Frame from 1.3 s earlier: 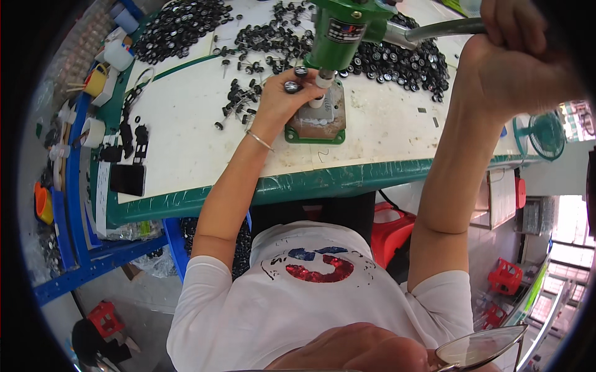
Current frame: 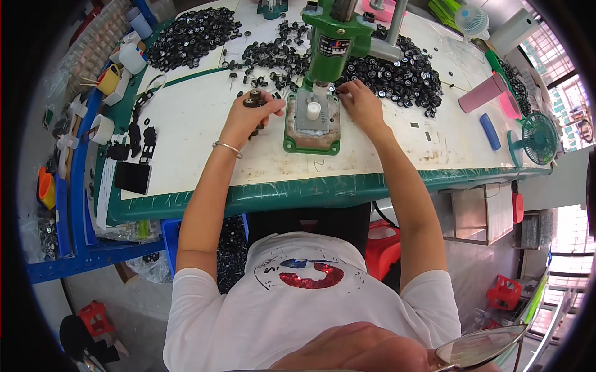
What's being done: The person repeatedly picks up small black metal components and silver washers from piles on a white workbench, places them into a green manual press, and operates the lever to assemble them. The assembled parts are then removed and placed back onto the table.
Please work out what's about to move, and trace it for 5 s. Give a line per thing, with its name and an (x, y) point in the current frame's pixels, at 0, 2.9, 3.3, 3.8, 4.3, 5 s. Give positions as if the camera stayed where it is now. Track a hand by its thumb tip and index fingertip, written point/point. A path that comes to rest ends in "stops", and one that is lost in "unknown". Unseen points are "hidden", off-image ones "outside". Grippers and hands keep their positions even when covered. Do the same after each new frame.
bunch of black wheeled axles: (254, 100) (290, 92) (244, 113) (246, 126) (236, 110) (259, 112)
small black wheel: hidden hidden hidden hidden (376, 96) (314, 105)
left hand: (281, 105)/(274, 108) (319, 100)/(317, 92) (253, 96)/(259, 91) (253, 136)/(252, 127) (256, 113)/(253, 101) (288, 103)/(288, 92)

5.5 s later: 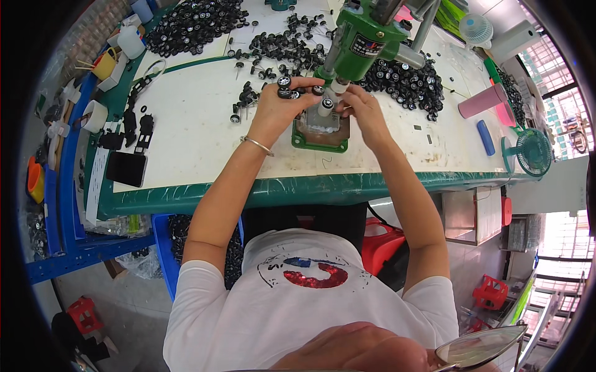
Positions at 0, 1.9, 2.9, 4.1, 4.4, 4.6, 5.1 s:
metal press lever: (426, 23) (437, 51) (424, 21) stops
bunch of black wheeled axles: (287, 89) (305, 92) (185, 206) hidden hidden hidden hidden
bunch of black wheeled axles: hidden hidden hidden (291, 99) (321, 94) (327, 89) (325, 95)
left hand: (319, 101)/(320, 84) (338, 103)/(331, 78) (206, 228)/(205, 210) (288, 108)/(286, 104) (317, 102)/(314, 97) (324, 98)/(322, 93) (334, 98)/(333, 93)
right hand: (344, 94)/(335, 91) (517, 29)/outside outside (328, 109)/(326, 97) (326, 110)/(324, 97) (326, 111)/(325, 98) (431, 27)/(415, 18)

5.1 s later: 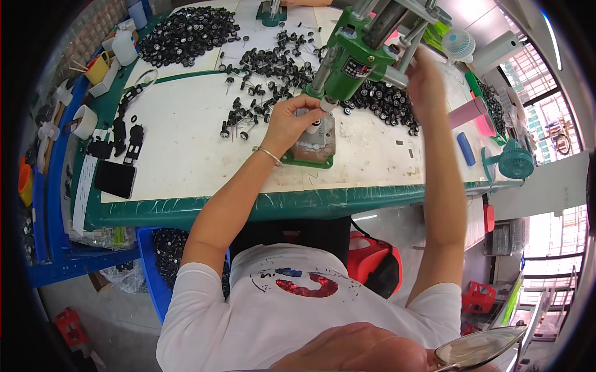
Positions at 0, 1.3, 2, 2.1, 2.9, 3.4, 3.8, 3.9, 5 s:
metal press lever: (413, 45) (435, 74) (413, 45) (413, 45) (413, 45) (413, 45) (418, 44) (417, 45) (433, 62)
bunch of black wheeled axles: (315, 112) (316, 115) (239, 130) (245, 132) (274, 120) (302, 113) (307, 110) stops
left hand: (324, 115)/(323, 110) (326, 120)/(324, 104) (246, 133)/(246, 126) (248, 137)/(248, 130) (291, 118)/(298, 110) (322, 118)/(320, 111) (326, 117)/(326, 110) (326, 117)/(326, 110) (325, 116)/(325, 101)
right hand: (420, 48)/(405, 39) (527, 64)/(503, 32) (388, 55)/(387, 55) (366, 89)/(366, 87) (315, 127)/(313, 114) (373, 92)/(370, 80) outside outside (481, 17)/(476, 3)

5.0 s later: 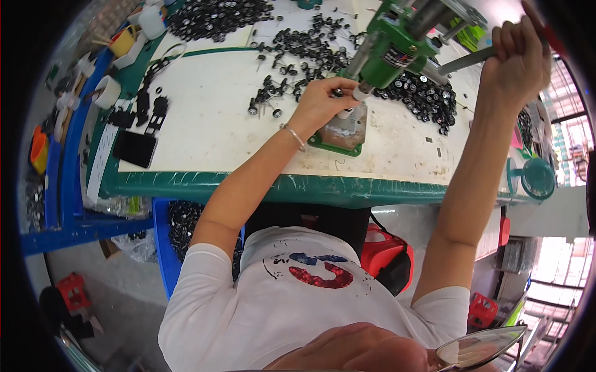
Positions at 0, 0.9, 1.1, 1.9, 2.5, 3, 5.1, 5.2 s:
metal press lever: (470, 60) (452, 54) (452, 54) (452, 54) (452, 54) (452, 54) hidden (479, 74)
bunch of black wheeled axles: (337, 93) (266, 113) (263, 119) (274, 126) (281, 138) (309, 101) (331, 98) (329, 98)
left hand: (355, 102)/(356, 88) (269, 120)/(267, 111) (278, 125)/(277, 116) (290, 130)/(290, 122) (293, 146)/(299, 130) (330, 104)/(324, 104) (353, 104)/(353, 98) (353, 104)/(353, 98)
right hand: (519, 22)/(514, 7) (442, 104)/(447, 102) (448, 109)/(453, 112) (391, 96)/(401, 95) (427, 141)/(428, 134) (403, 116)/(404, 116) unknown

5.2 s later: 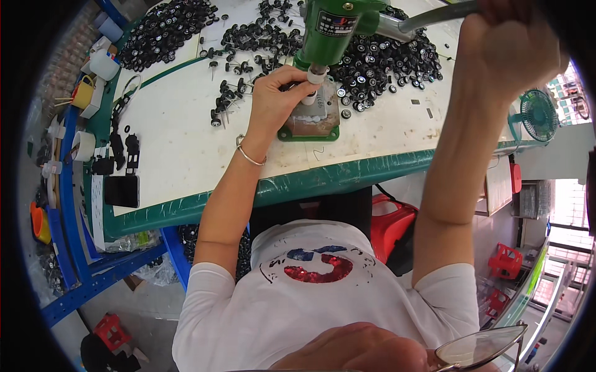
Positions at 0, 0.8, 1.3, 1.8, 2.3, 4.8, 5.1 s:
metal press lever: (442, 14) outside outside outside outside hidden outside
bunch of black wheeled axles: (289, 86) (233, 109) (205, 121) (221, 109) (225, 116) (283, 77) (233, 105)
small black wheel: (346, 113) (346, 113) (346, 113) (349, 100) (309, 91) (310, 89) hidden
left hand: (316, 86)/(315, 79) (228, 87)/(233, 83) (220, 119)/(216, 118) (237, 106)/(234, 100) (234, 98)/(239, 94) (312, 79)/(307, 67) (239, 79)/(241, 89)

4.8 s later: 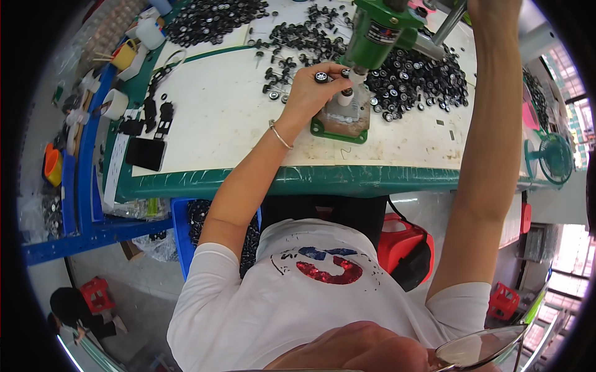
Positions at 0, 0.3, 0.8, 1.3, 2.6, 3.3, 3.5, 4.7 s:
metal press lever: hidden (439, 17) (443, 13) (443, 13) (443, 13) (444, 19) (443, 25) (465, 39)
bunch of black wheeled axles: (323, 78) (272, 94) (204, 183) hidden hidden hidden hidden hidden
small black wheel: hidden hidden hidden (385, 115) (346, 94) stops
black wheel with metal axle: hidden hidden hidden hidden (331, 79) (348, 84) (347, 85) (345, 88)
left hand: (349, 84)/(346, 73) (283, 71)/(283, 81) (221, 194)/(219, 186) (259, 163)/(263, 151) (318, 83)/(322, 82) (354, 87)/(354, 81) (353, 89)/(353, 84) (348, 90)/(346, 85)

